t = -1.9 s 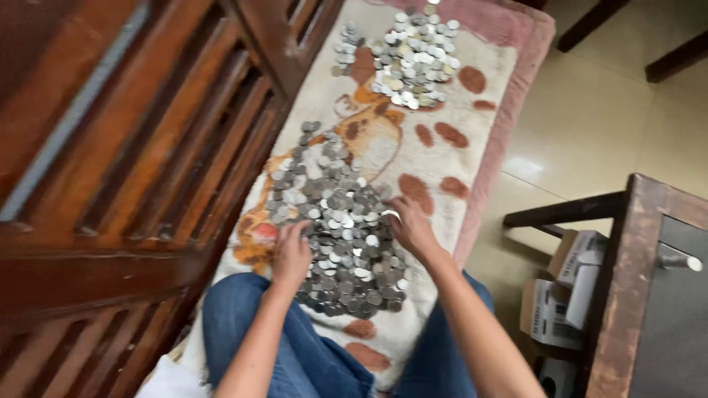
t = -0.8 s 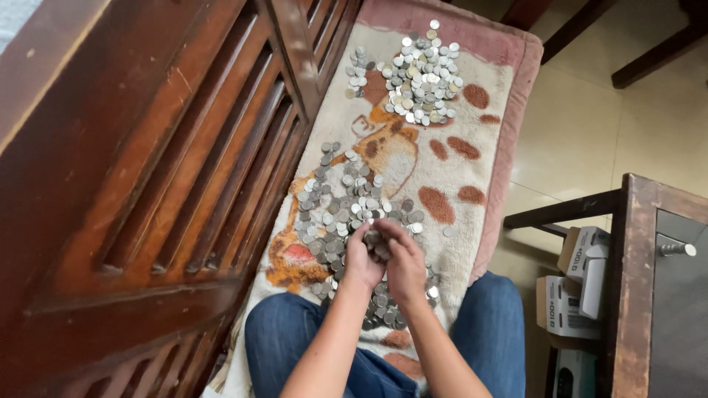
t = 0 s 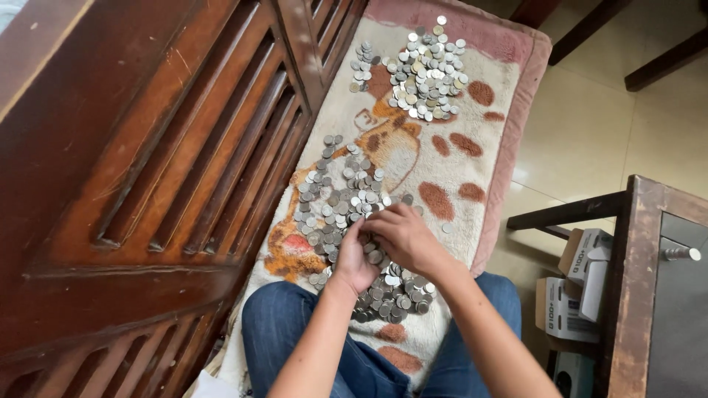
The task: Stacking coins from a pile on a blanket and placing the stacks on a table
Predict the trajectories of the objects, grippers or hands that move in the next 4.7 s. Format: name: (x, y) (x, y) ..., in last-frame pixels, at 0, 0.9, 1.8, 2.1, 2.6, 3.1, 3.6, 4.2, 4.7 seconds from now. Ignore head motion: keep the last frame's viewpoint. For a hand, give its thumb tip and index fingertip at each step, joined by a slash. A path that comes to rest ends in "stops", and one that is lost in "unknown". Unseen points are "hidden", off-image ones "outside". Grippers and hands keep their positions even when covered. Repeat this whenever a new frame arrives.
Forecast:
stack of silver coins: (374, 253) (377, 246) (366, 231) (371, 232) (358, 222) (357, 212) (373, 223) (378, 227) (382, 233)
left hand: (362, 205)/(379, 224) (374, 223)/(389, 221) (353, 207)/(381, 200) (357, 216)/(379, 207) (345, 207)/(364, 194) (339, 193)/(362, 182) (354, 204)/(375, 198) (358, 213)/(372, 207) (361, 223)/(368, 228)
right hand: (373, 238)/(364, 230) (393, 228)/(388, 219) (381, 228)/(387, 217) (396, 196)/(398, 202) (416, 119)/(433, 115) (391, 217)/(392, 210) (373, 240)/(387, 209) (379, 241)/(386, 231) (392, 231)/(399, 218)

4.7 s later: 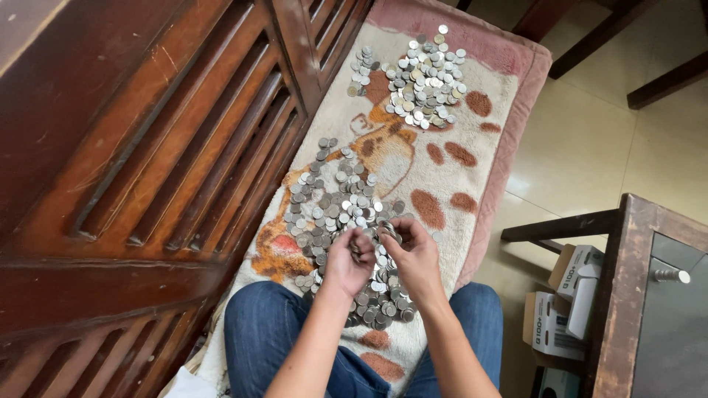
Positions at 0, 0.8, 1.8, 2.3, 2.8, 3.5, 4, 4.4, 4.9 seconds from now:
stack of silver coins: (371, 239) (371, 250) (371, 251) (323, 231) (327, 248) (366, 251) stops
left hand: (351, 227)/(357, 232) (363, 238)/(389, 223) (363, 239)/(382, 228) (319, 218)/(330, 214) (326, 237)/(333, 228) (364, 242)/(370, 231) (356, 232)/(380, 237) stops
right hand: (380, 237)/(387, 224) (381, 257)/(390, 236) (362, 268)/(381, 232) (368, 254)/(368, 239) (375, 236)/(376, 234) (381, 242)/(371, 225) (383, 253)/(379, 234) (382, 257)/(382, 237) (382, 259)/(385, 238)

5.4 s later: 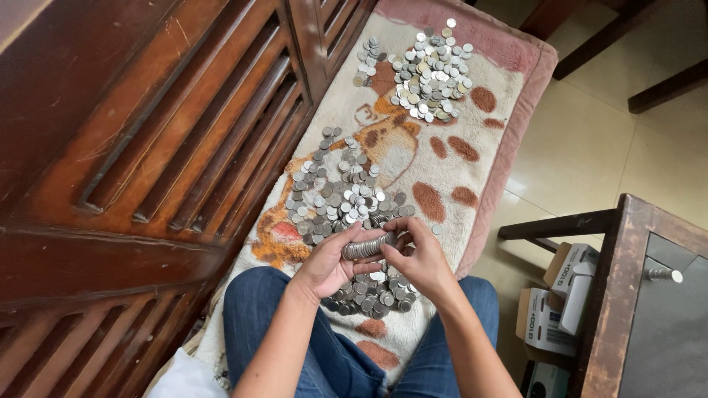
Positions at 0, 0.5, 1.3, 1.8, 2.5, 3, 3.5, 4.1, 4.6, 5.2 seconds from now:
stack of silver coins: (367, 248) (369, 247) (370, 246) (371, 245) (373, 245) (376, 244) (373, 244) (416, 237) (688, 311) (695, 275)
left hand: (360, 224)/(383, 232) (361, 223)/(384, 231) (359, 220)/(385, 228) (360, 219)/(387, 228) (363, 216)/(390, 226) (363, 218)/(389, 226) (364, 216)/(389, 223) (394, 243)/(399, 224) (368, 234)/(377, 224) (340, 233)/(350, 222)
right hand: (384, 249)/(387, 228) (378, 251)/(387, 229) (371, 253)/(388, 227) (367, 252)/(390, 224) (365, 251)/(391, 221) (365, 251)/(392, 220) (360, 254)/(388, 218) (405, 242)/(408, 220) (634, 307)/(639, 297) (661, 283)/(657, 275)

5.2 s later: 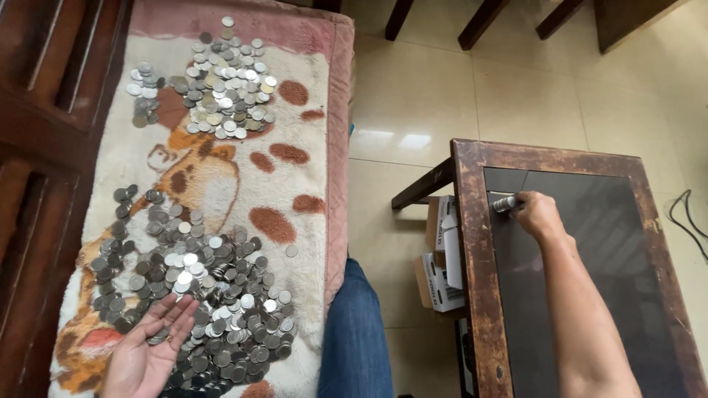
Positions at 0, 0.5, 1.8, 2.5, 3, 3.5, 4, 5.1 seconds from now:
stack of silver coins: (520, 205) (518, 206) (490, 230) stops
stack of silver coins: hidden hidden hidden (197, 303) (206, 296) (189, 321) hidden (166, 365)
left hand: (159, 319)/(174, 297) (160, 324)/(172, 302) (158, 304)/(172, 296) (192, 282)/(204, 280) (194, 285)/(202, 276) (178, 296)/(188, 299) (178, 332)/(199, 322) (163, 350)/(170, 338)
right hand: (515, 211)/(511, 205) (511, 218)/(514, 197) (235, 288)/(230, 265) (191, 296)/(180, 286) (228, 256)/(211, 249) (240, 274)/(224, 258) (164, 382)/(149, 369) (188, 261)/(190, 249)

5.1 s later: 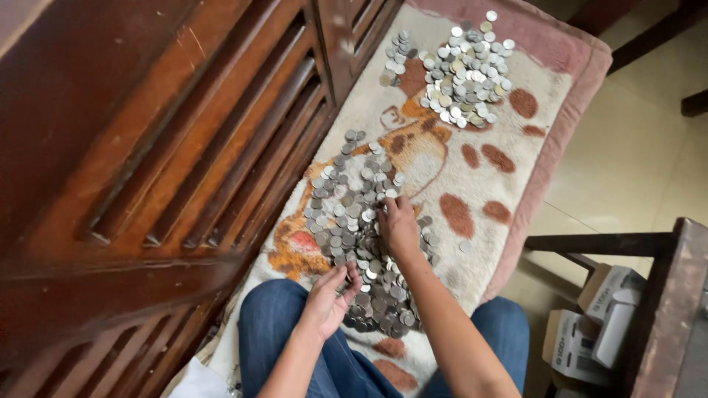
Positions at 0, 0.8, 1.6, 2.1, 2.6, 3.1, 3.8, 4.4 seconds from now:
stack of silver coins: (344, 283) (345, 279) (343, 279) (342, 281) (344, 278) (376, 262) (386, 261) (379, 266)
left hand: (347, 271)/(352, 264) (347, 262)/(356, 257) (344, 263)/(354, 260) (344, 265)/(352, 262) (344, 260)/(353, 256) (371, 243)/(381, 235) (383, 240)/(394, 236) (378, 248)/(390, 244)
right hand: (380, 209)/(385, 200) (416, 242)/(407, 226) (382, 185)/(391, 181) (394, 151)/(386, 146) (391, 214)/(382, 206) (421, 232)/(406, 207) (433, 232)/(420, 219) (421, 245)/(421, 242)

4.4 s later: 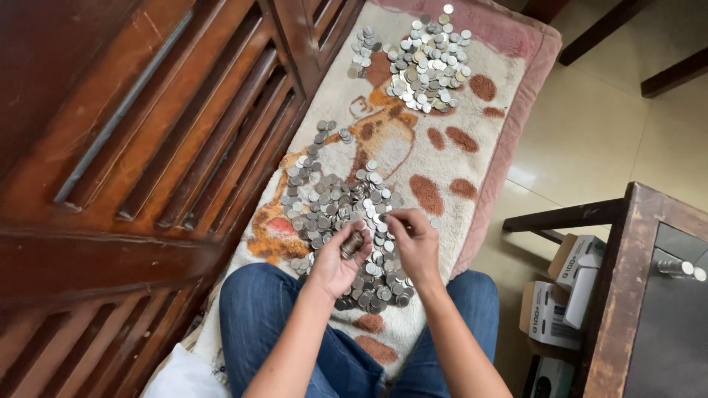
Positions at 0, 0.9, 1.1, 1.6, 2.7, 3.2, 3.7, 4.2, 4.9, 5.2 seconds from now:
stack of silver coins: (352, 244) (367, 243) (370, 245) (364, 251) (367, 248) stops
left hand: (349, 227)/(361, 223) (361, 236)/(377, 219) (368, 241)/(379, 226) (359, 231)/(378, 229) (360, 230)/(380, 229) (361, 232)/(380, 231) (361, 233)/(380, 229) (355, 225)/(381, 230) (351, 218)/(382, 227) (350, 218)/(382, 226)
right hand: (388, 220)/(387, 216) (390, 237)/(385, 221) (382, 246)/(381, 223) (384, 245)/(382, 228) (377, 251)/(383, 227) (375, 253)/(382, 227) (371, 255)/(383, 228) (363, 261)/(386, 229) (362, 256)/(386, 223) (353, 258)/(381, 222)

